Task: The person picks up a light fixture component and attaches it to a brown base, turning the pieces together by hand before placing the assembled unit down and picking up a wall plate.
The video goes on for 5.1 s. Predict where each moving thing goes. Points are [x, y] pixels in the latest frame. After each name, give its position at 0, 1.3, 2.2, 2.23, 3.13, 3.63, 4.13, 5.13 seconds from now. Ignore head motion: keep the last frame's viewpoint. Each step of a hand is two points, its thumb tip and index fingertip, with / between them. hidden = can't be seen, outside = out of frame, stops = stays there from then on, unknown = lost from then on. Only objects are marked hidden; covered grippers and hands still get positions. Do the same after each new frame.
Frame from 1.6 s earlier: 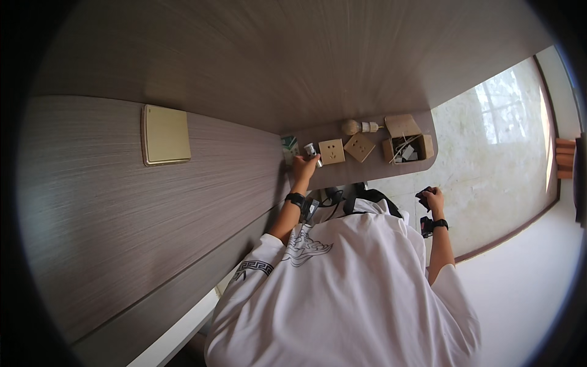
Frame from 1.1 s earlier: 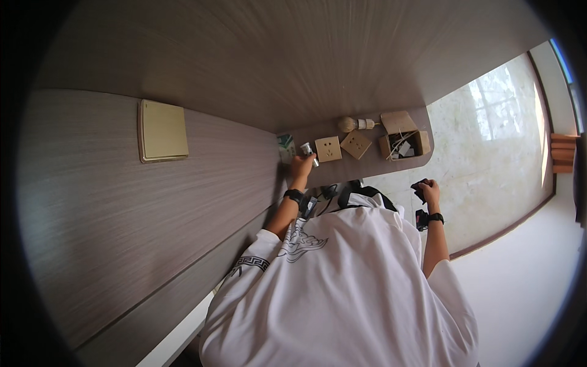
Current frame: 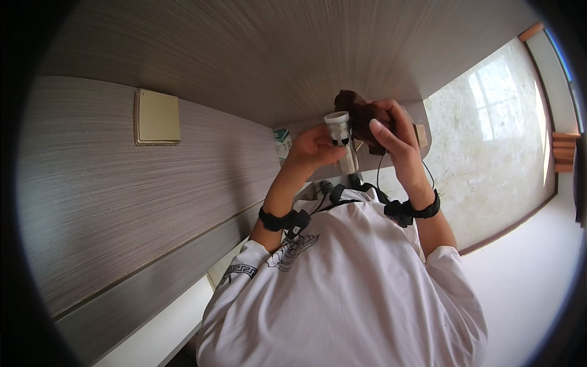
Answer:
silver lamp socket with white rim: [342, 140] [321, 157] [303, 143] [304, 143] [300, 146] [296, 150] [310, 149] [320, 145]
dark brown cloth: [364, 117] [349, 143] [347, 122] [343, 124] [345, 127] [347, 123] [337, 141] [344, 144]
left hand: [341, 148]/[342, 132] [323, 162]/[323, 150] [303, 145]/[308, 133] [304, 146]/[308, 135] [294, 148]/[306, 138] [290, 154]/[301, 142] [311, 154]/[311, 145] [322, 152]/[318, 143]
right hand: [371, 121]/[367, 111] [365, 160]/[342, 131] [360, 142]/[345, 112] [356, 145]/[340, 115] [348, 146]/[331, 124] [353, 131]/[344, 112] [328, 135]/[318, 122] [333, 133]/[326, 118]

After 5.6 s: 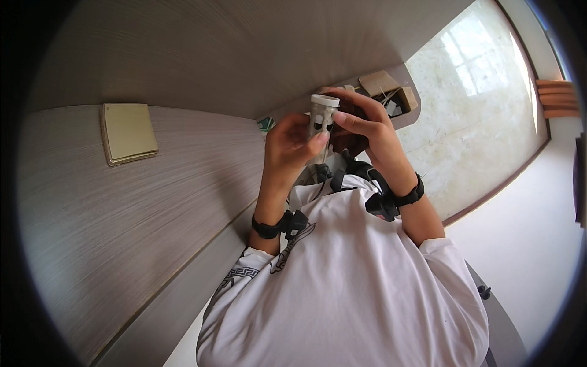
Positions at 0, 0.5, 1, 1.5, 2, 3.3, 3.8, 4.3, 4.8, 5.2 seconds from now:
silver lamp socket with white rim: [321, 126] [334, 133] [330, 128] stops
dark brown cloth: [349, 128] [361, 137] [355, 132] [352, 123] stops
left hand: [325, 134]/[316, 123] [337, 141]/[332, 131] [335, 137]/[327, 126] [333, 138]/[322, 126] [335, 138]/[324, 126] [337, 140]/[323, 127] [334, 139]/[319, 127] stops
right hand: [337, 112]/[327, 97] [349, 120]/[340, 105] [344, 115]/[336, 101] [338, 115]/[332, 100] [341, 113]/[334, 102] [341, 119]/[336, 105] [338, 121]/[335, 104] stops

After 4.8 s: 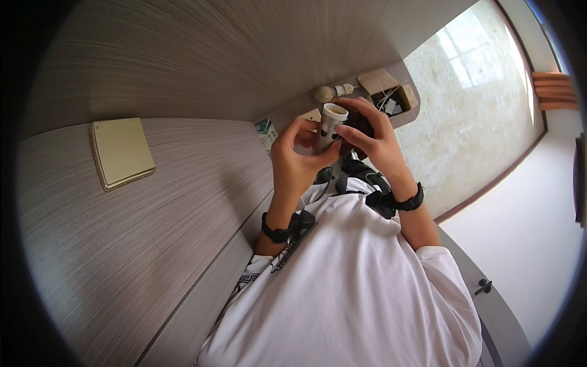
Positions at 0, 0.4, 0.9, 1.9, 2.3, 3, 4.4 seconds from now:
silver lamp socket with white rim: [330, 128] [330, 129] [336, 131] [324, 128] [324, 128] [328, 133] [318, 141]
dark brown cloth: [358, 125] [359, 126] [366, 125] [375, 123] [366, 122] [374, 139] [353, 154]
left hand: [335, 144]/[319, 132] [335, 144]/[320, 132] [344, 147]/[327, 135] [331, 138]/[318, 116] [329, 138]/[319, 116] [325, 130]/[321, 129] [300, 115]/[308, 136]
right hand: [338, 129]/[338, 108] [340, 128]/[338, 109] [350, 130]/[343, 109] [378, 119]/[372, 100] [358, 131]/[355, 105] [363, 147]/[358, 124] [357, 151]/[348, 137]

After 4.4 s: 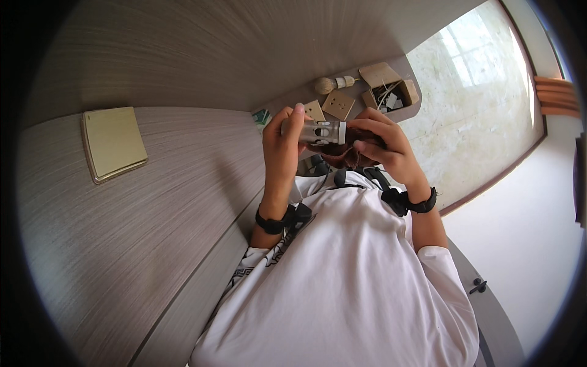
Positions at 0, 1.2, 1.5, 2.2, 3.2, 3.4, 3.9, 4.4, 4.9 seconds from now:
silver lamp socket with white rim: [317, 133] [295, 134] [298, 129] [318, 121] [311, 116] [316, 116] [297, 95] [296, 96] [296, 90]
dark brown cloth: [353, 147] [376, 112] [376, 113] [368, 119] [370, 120] [371, 120] [368, 120] [368, 105] [317, 121]
left hand: [300, 105]/[307, 127] [271, 106]/[287, 121] [269, 106]/[286, 117] [317, 116]/[301, 107] [292, 109]/[294, 94] [298, 116]/[297, 95] [265, 109]/[283, 95] [287, 108]/[298, 94] [283, 108]/[299, 94]
right hand: [358, 144]/[349, 129] [397, 107]/[375, 88] [395, 108]/[375, 90] [376, 108]/[361, 94] [379, 105]/[370, 98] [380, 107]/[371, 104] [379, 109]/[372, 107] [373, 94]/[366, 77] [318, 135]/[309, 116]

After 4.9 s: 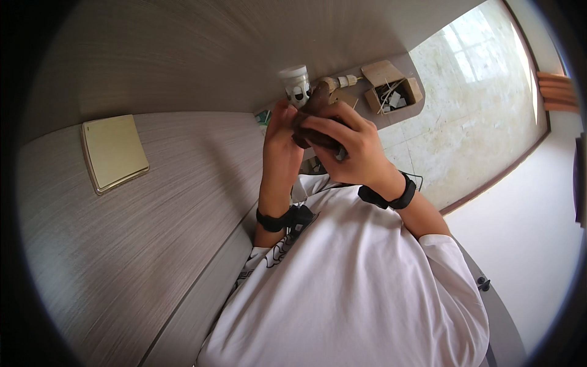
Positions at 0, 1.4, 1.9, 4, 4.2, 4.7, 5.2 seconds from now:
silver lamp socket with white rim: [297, 92] [280, 96] [295, 110] [313, 115] stops
dark brown cloth: [318, 124] [340, 125] [334, 116] [339, 135] [348, 117] stops
left hand: [284, 110]/[300, 96] [283, 105]/[288, 90] [305, 122]/[294, 93] [317, 116]/[298, 109] [318, 116]/[300, 109] [295, 104]/[312, 108] [291, 105]/[312, 107]
right hand: [320, 138]/[311, 120] [341, 133]/[325, 101] [338, 121]/[331, 100] [337, 123]/[331, 103] [352, 111]/[346, 90] [344, 113]/[342, 93] [349, 109]/[347, 91]

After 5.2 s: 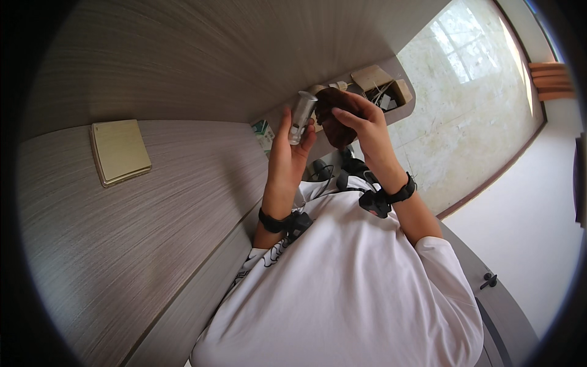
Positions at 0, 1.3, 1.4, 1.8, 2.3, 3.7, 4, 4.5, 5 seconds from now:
silver lamp socket with white rim: [302, 117] [288, 120] [288, 120] [284, 125] [276, 129] [318, 123] [347, 102] [371, 94] [372, 96]
dark brown cloth: [337, 118] [344, 116] [344, 116] [344, 116] [343, 117] [346, 106] [366, 99] [387, 102] [389, 104]
left hand: [282, 111]/[302, 113] [267, 115]/[294, 110] [267, 116]/[294, 109] [266, 125]/[290, 111] [267, 132]/[283, 116] [285, 114]/[304, 108] [290, 123]/[298, 114] [308, 125]/[295, 102] [292, 148]/[288, 112]
right hand: [337, 111]/[334, 95] [348, 108]/[344, 94] [347, 109]/[344, 95] [347, 109]/[344, 95] [347, 109]/[342, 96] [320, 124]/[327, 89] [358, 96]/[364, 73] [385, 87]/[388, 71] [385, 86]/[390, 71]

